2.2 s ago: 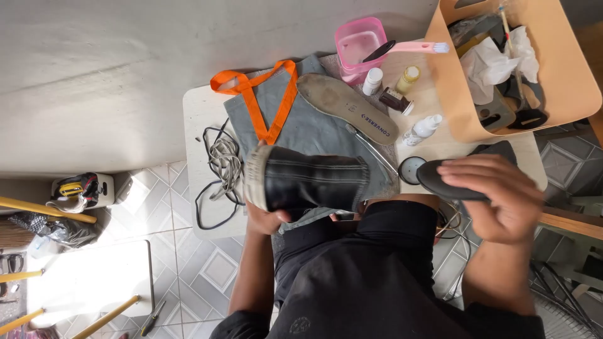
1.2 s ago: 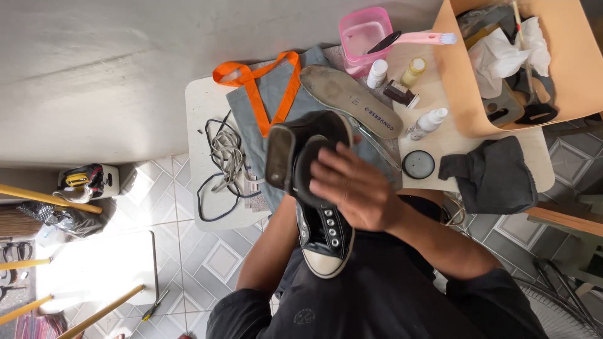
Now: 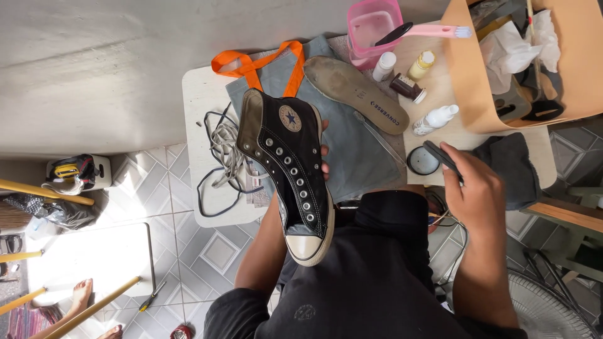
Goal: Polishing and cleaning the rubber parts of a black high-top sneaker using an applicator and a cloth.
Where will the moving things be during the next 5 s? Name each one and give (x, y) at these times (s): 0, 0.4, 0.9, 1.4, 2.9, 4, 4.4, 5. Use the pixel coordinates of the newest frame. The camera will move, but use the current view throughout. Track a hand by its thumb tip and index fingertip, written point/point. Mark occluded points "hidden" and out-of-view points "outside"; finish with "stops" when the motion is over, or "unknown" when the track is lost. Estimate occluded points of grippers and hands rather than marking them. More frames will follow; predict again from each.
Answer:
black high-top sneaker: (292, 174) (282, 184) (276, 200) (284, 199) (289, 194) (284, 191) (283, 191) (277, 185)
round black applicator pad: (443, 160) (432, 163) (440, 162) (443, 161) (428, 157) stops
dark gray cloth: (507, 168) (507, 168) (507, 168) (507, 168) (527, 176) (519, 171) (509, 167) (504, 165)
left hand: (279, 134)/(326, 124) (276, 145)/(316, 132) (279, 166)/(307, 146) (267, 170)/(309, 146) (267, 170)/(306, 148) (259, 168)/(301, 144) (258, 168)/(301, 144) (244, 178)/(286, 136)
right hand: (452, 166)/(444, 146) (425, 175)/(419, 155) (448, 175)/(441, 160) (451, 171)/(444, 156) (545, 180)/(546, 173) (543, 168)/(556, 163) (516, 163)/(551, 152) (502, 174)/(545, 142)

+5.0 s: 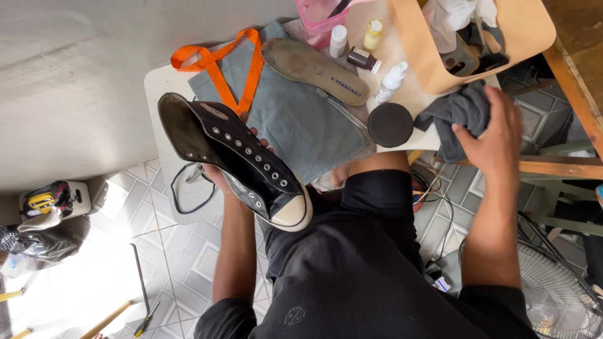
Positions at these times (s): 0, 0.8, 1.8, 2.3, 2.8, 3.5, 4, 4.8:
black high-top sneaker: (240, 162) (259, 129) (251, 147) (243, 137) (235, 137) (228, 137) (232, 132) (242, 132)
beige Converse insole: (316, 70) (316, 70) (305, 67) (283, 59) (252, 133) (252, 139) (251, 138) hidden
left hand: (204, 157)/(244, 114) (286, 81)/(290, 91) (286, 157)/(275, 154) (204, 122)/(206, 121) (193, 113)/(197, 123) (199, 111)/(204, 119) (199, 112)/(205, 119) (277, 128)/(278, 133)
right hand: (456, 125)/(488, 87) (288, 136)/(289, 139) (332, 97)/(324, 76) (326, 101)/(311, 74) (305, 135)/(327, 135) (274, 156)/(268, 140) (272, 149)/(286, 150) (307, 154)/(312, 149)

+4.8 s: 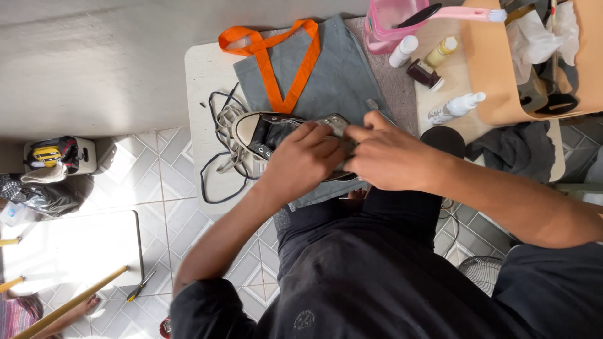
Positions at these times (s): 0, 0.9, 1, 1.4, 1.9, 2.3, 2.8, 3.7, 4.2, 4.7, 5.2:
black high-top sneaker: (297, 141) (306, 146) (308, 146) (314, 146) (302, 141) (304, 143) (306, 140) (314, 109) (293, 90) (306, 109) (306, 109)
left hand: (340, 146)/(340, 151) (331, 166)/(328, 166) (335, 165)/(334, 164) (284, 127)/(290, 109) (209, 118)/(178, 100) (348, 183)/(349, 171) (339, 176)/(343, 164) (359, 130)/(348, 102) (313, 89)/(314, 101) (343, 134)/(321, 94) (317, 150)/(303, 118)
right hand: (358, 173)/(364, 169) (368, 163)/(377, 167) (370, 158)/(380, 164) (377, 153)/(383, 161) (382, 160)/(371, 148) (361, 120)/(355, 104) (450, 193)/(444, 183) (456, 226)/(450, 214) (448, 228)/(443, 216) (442, 233)/(437, 222) (430, 233)/(424, 223)

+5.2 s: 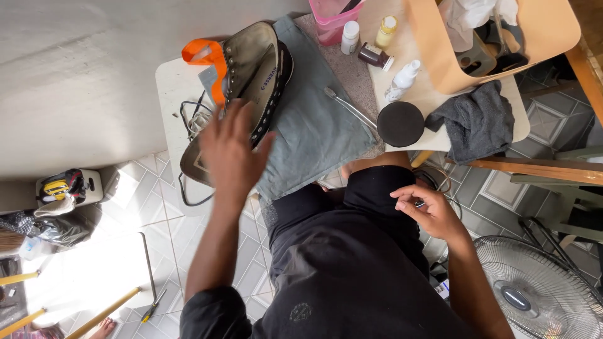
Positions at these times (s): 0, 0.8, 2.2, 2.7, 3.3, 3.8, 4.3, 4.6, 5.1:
black high-top sneaker: (247, 94) (242, 98) (236, 83) (239, 72) (242, 91) (252, 85) (264, 92) (273, 115) (291, 120)
round black applicator pad: (400, 123) (400, 123) (347, 108) (254, 96) (258, 138) (258, 104) (265, 175) (294, 82) (269, 146)
left hand: (273, 135)/(250, 105) (264, 104)/(261, 118) (262, 88)/(252, 76) (203, 52)/(260, 56) (271, 95)/(275, 92) (238, 66)/(249, 78) (245, 89)/(260, 101) (255, 120)/(262, 124) (261, 137)/(266, 142)
right hand: (398, 204)/(392, 195) (399, 207)/(394, 198) (347, 114)/(357, 95) (264, 110)/(244, 95) (261, 144)/(245, 134) (258, 121)/(242, 115) (270, 178)/(249, 189) (303, 100)/(279, 92) (271, 153)/(251, 158)

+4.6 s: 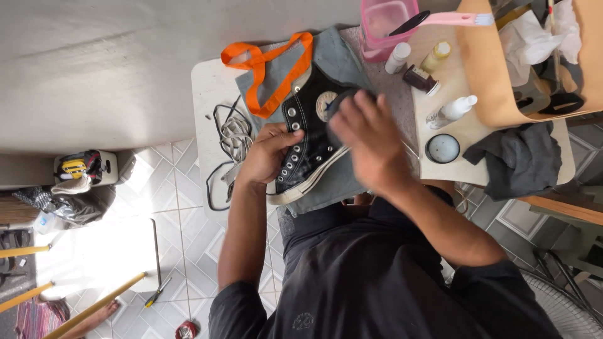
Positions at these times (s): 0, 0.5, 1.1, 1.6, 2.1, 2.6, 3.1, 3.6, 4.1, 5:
black high-top sneaker: (311, 132) (334, 142) (294, 95) (292, 98) (298, 99) (305, 105) (299, 114) (296, 111) (286, 94) (292, 100)
round black applicator pad: (351, 111) (320, 177) (414, 158) (426, 173) (439, 186) (462, 205) (471, 190) (431, 168) (396, 119) (321, 122)
left hand: (293, 135)/(298, 138) (300, 155)/(304, 161) (272, 99)/(281, 103) (301, 124)/(299, 96) (314, 101)/(302, 101) (266, 123)/(294, 117) (292, 152)/(221, 104) (295, 160)/(245, 113) (281, 133)/(237, 116) (301, 139)/(255, 123)
right hand: (355, 129)/(333, 119) (321, 184)/(300, 186) (414, 165)/(405, 148) (427, 176)/(421, 159) (440, 187)/(434, 172) (470, 214)/(465, 192) (489, 197)/(484, 170) (435, 179)/(433, 166) (395, 125)/(401, 107) (331, 139)/(316, 115)

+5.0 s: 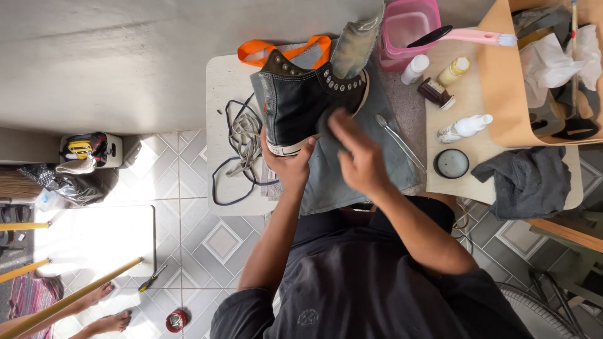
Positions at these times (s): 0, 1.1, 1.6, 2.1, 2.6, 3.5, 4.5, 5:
black high-top sneaker: (306, 102) (308, 101) (295, 103) (302, 105) (272, 105) (268, 128) (294, 142) (317, 167)
round black applicator pad: (334, 127) (328, 147) (335, 99) (343, 121) (400, 135) (475, 185) (322, 186) (350, 142)
left hand: (312, 141)/(268, 122) (302, 140)/(269, 128) (289, 132)/(268, 129) (304, 140)/(271, 127) (241, 137)/(248, 143) (225, 158)/(252, 134) (257, 173)/(269, 150) (291, 177)/(285, 187)
right hand: (343, 145)/(330, 120) (348, 164)/(311, 148) (356, 115)/(331, 98) (358, 131)/(338, 117) (401, 139)/(398, 124) (475, 190)/(482, 171) (323, 208)/(300, 202) (361, 136)/(333, 137)

